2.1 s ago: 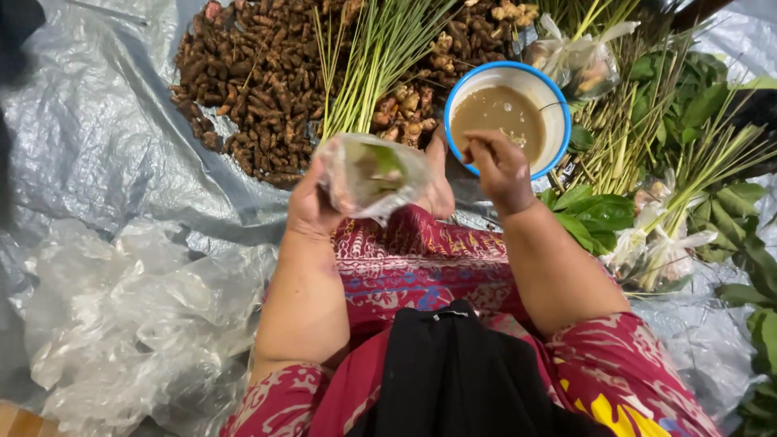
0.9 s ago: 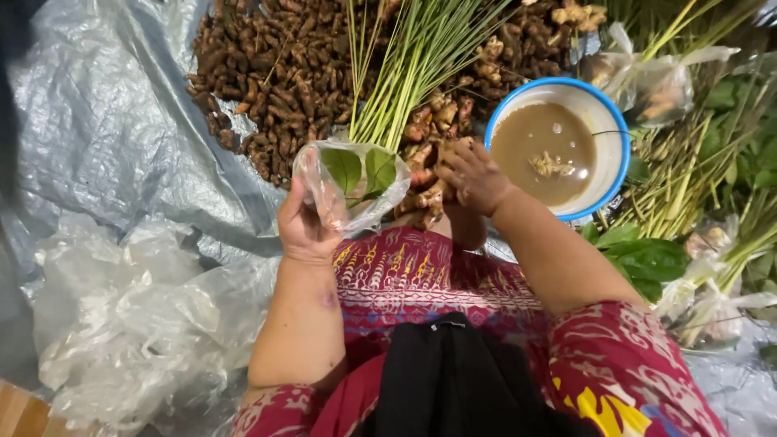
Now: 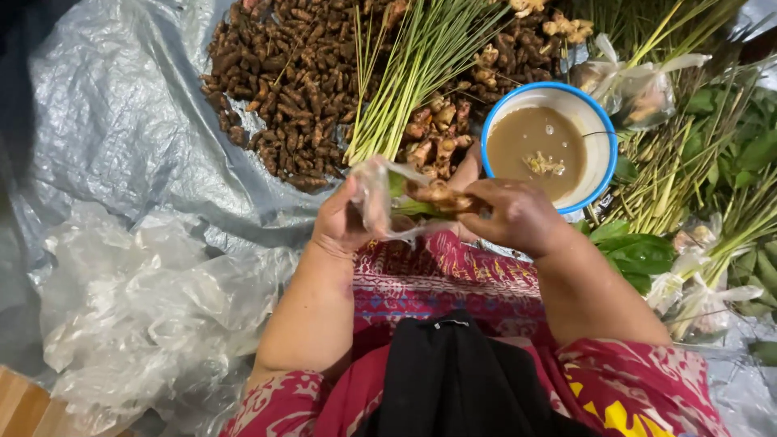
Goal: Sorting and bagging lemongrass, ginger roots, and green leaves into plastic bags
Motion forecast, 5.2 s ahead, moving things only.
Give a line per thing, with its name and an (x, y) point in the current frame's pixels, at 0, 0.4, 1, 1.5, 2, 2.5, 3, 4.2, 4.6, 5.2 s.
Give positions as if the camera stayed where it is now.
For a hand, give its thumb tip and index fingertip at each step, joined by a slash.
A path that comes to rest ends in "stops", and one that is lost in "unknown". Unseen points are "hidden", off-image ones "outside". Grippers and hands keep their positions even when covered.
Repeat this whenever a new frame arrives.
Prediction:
clear plastic bag with green leaves: (395, 203) (396, 212) (402, 207) (422, 193) (440, 156) (420, 164) (398, 188) (393, 207) (390, 206) (428, 254)
reddish ginger root piece: (439, 197) (427, 199) (409, 203) (424, 189) (449, 148) (418, 159) hidden hidden hidden hidden
pale yellow ginger root piece: (562, 27) (562, 27) (562, 27) (562, 27) (568, 24) (481, 128) (396, 181) (384, 196) (378, 196) hidden
small orange turmeric piece: hidden hidden hidden hidden hidden hidden hidden (360, 178) (360, 178) (351, 193)
left hand: (363, 177)/(402, 164) (398, 209)/(409, 196) (386, 199)/(397, 188) (392, 180)/(404, 169) (418, 155)/(431, 144) (395, 161)/(404, 143) (373, 185)/(377, 165) (405, 249)/(410, 251) (405, 252)/(410, 251) (444, 308)/(460, 301)
right hand: (458, 221)/(462, 197) (406, 217)/(410, 207) (477, 134)/(470, 129) (558, 56)/(561, 57) (561, 41)/(551, 27) (522, 134)/(515, 126) (462, 160)/(463, 149) (403, 152)/(380, 132) (399, 136)/(393, 129) (343, 187)/(343, 190)

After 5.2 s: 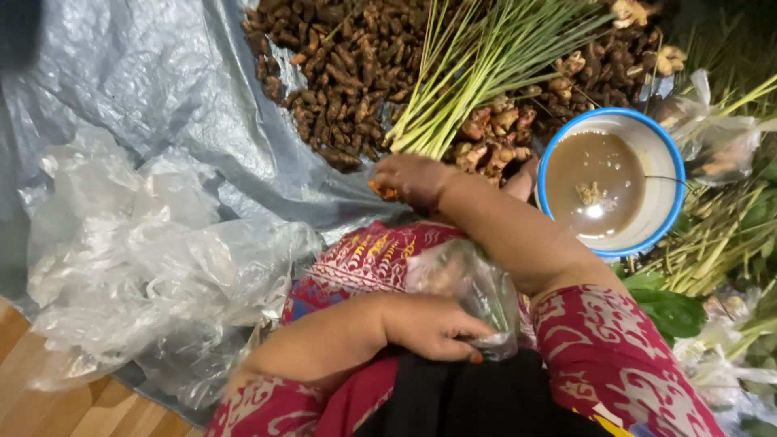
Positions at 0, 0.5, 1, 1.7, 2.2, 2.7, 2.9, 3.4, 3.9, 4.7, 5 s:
clear plastic bag with green leaves: (467, 291) (450, 286) (465, 287) (431, 246) (422, 248) (418, 236) (419, 233) (416, 234) stops
pale yellow ginger root piece: hidden hidden hidden (442, 249) (419, 236) (413, 221) (416, 220) (413, 221) (413, 225) hidden hidden
small orange turmeric piece: (385, 189) (406, 181) (428, 171) (449, 223) hidden hidden hidden hidden hidden hidden hidden
small bunch of lemongrass stalks: hidden hidden hidden hidden hidden hidden (486, 99) (482, 104) (485, 104) (552, 37) (588, 29)
left hand: (476, 358)/(493, 351) (467, 342)/(472, 342) (453, 287)/(477, 268) (406, 259)/(415, 228) (432, 301)/(433, 299) (417, 267)/(419, 270) (424, 275)/(426, 277) (421, 274)/(422, 276) (430, 275)/(435, 272) (420, 272)/(442, 245) (423, 271)/(443, 240)
right hand: (381, 186)/(380, 188) (388, 201)/(370, 191) (422, 178)/(422, 163) (461, 228)/(461, 205) (427, 200)/(407, 193) (450, 149)/(444, 137) (454, 147)/(451, 141) (452, 149)/(447, 143) (455, 142)/(453, 136) (517, 67)/(519, 41) (571, 54)/(567, 46)

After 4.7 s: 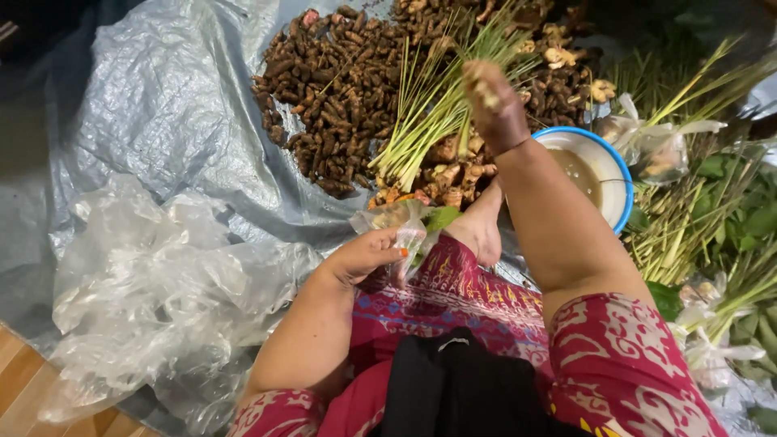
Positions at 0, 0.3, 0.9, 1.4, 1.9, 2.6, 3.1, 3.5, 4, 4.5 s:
clear plastic bag with green leaves: (398, 231) (400, 231) (408, 237) (501, 374) (535, 413) (514, 380) (517, 360) (461, 361) (429, 355) (439, 352)
small bunch of lemongrass stalks: (488, 67) (504, 53) (616, 119) (659, 271) (608, 268) (713, 380) (716, 353) (571, 278) (482, 239) (477, 236)
left hand: (407, 254)/(425, 236) (410, 255)/(426, 233) (408, 245)/(414, 226) (478, 303)/(496, 317) (530, 385)/(523, 387) (524, 358)/(531, 344) (513, 339)/(518, 323) (481, 357)/(477, 347) (408, 356)/(408, 338) (439, 390)/(434, 377)
right hand: (465, 90)/(463, 70) (492, 68)/(489, 63) (743, 162)/(732, 142) (539, 328)/(531, 323) (618, 358)/(654, 328) (645, 389)/(663, 383) (614, 362)/(607, 356) (461, 338)/(459, 326) (409, 318)/(420, 309) (413, 314)/(420, 303)

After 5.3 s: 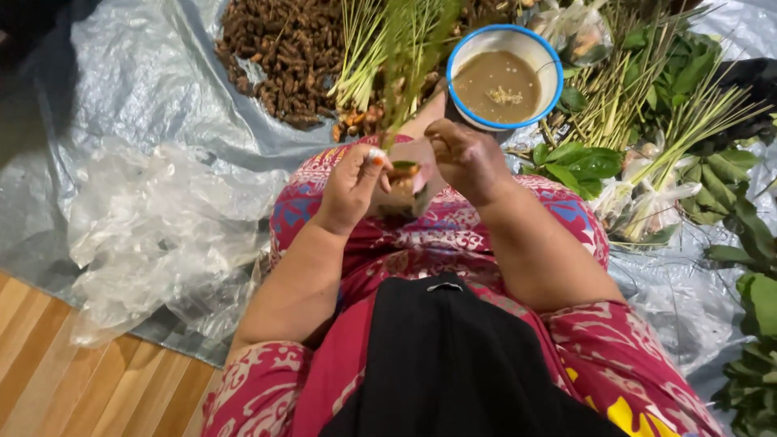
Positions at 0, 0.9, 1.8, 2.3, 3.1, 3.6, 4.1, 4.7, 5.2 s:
clear plastic bag with green leaves: (404, 180) (423, 209) (424, 204) (417, 202) (422, 201) (424, 200) (417, 192) (417, 200) (425, 195)
small bunch of lemongrass stalks: (407, 67) (532, 122) (510, 103) (500, 100) (493, 100) (495, 95) (500, 93) (478, 89) (483, 90)
left hand: (382, 162)/(391, 168) (431, 195)/(437, 193) (412, 185)/(421, 175) (411, 187)/(419, 177) (412, 185)/(410, 166) (412, 190)/(426, 168) (408, 178)/(397, 173) (407, 189)/(411, 189) (421, 191)/(418, 196)
right hand: (430, 153)/(422, 143) (418, 209)/(399, 209) (427, 178)/(423, 151) (428, 183)/(415, 159) (421, 180)/(415, 169) (419, 178)/(423, 176) (426, 177)/(430, 171) (412, 191)/(417, 172) (413, 186)/(417, 175)

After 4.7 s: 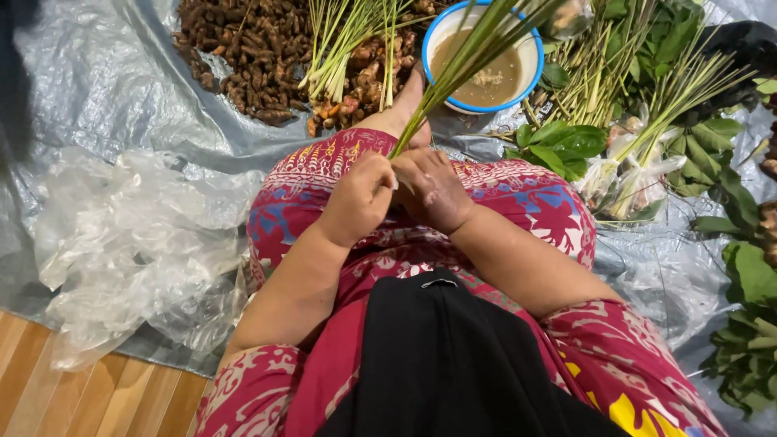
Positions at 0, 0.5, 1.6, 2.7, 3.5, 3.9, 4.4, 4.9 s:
clear plastic bag with green leaves: (398, 197) (406, 191) (429, 148) (426, 159) (416, 158) (430, 159) (416, 174) (430, 151)
small bunch of lemongrass stalks: (455, 75) (461, 76) (553, 79) (579, 128) (528, 68) (510, 79) (453, 69) (492, 60)
left hand: (386, 185)/(391, 186) (401, 188)/(399, 193) (404, 186)/(407, 179) (411, 178)/(415, 168) (408, 196)/(402, 202) (425, 177)/(416, 178) (407, 154)/(415, 169) (427, 113)/(436, 122)
right hand: (392, 187)/(396, 168) (393, 181)/(397, 169) (452, 121)/(452, 123) (447, 128)/(446, 132) (441, 122)/(444, 125) (449, 132)/(453, 129) (425, 150)/(427, 147) (431, 126)/(432, 125)

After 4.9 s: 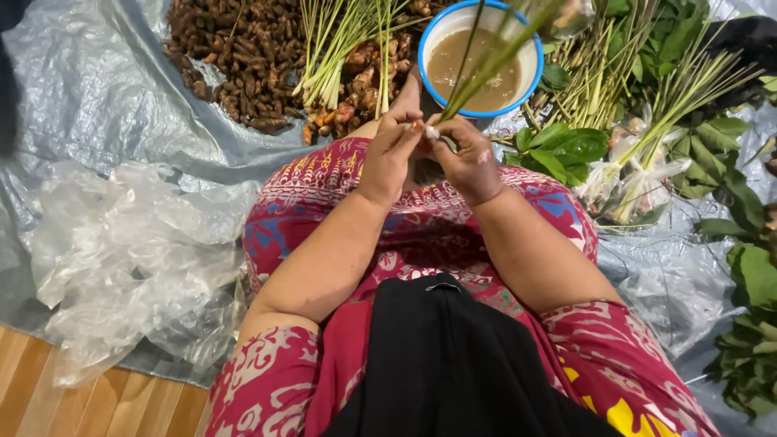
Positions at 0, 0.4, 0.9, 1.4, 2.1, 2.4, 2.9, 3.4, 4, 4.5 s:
clear plastic bag with green leaves: (425, 164) (435, 162) (444, 155) (464, 143) (461, 118) (506, 90) outside outside outside outside
small bunch of lemongrass stalks: (486, 70) (536, 66) (519, 48) (495, 45) (561, 36) outside outside outside outside outside
left hand: (421, 126)/(430, 134) (410, 146)/(432, 153) (460, 134)/(459, 153) (469, 113)/(468, 118) (440, 154)/(441, 139) (395, 103)/(411, 109) (416, 123)/(429, 131) (416, 120)/(428, 127) (420, 129)/(431, 138) (405, 125)/(418, 130)
right hand: (425, 138)/(427, 138) (475, 116)/(478, 118) (463, 98)/(466, 96) (475, 104)/(495, 63) (450, 139)/(466, 130) (526, 53)/(531, 59) outside outside (536, 31)/(538, 18) (606, 127)/(607, 120)

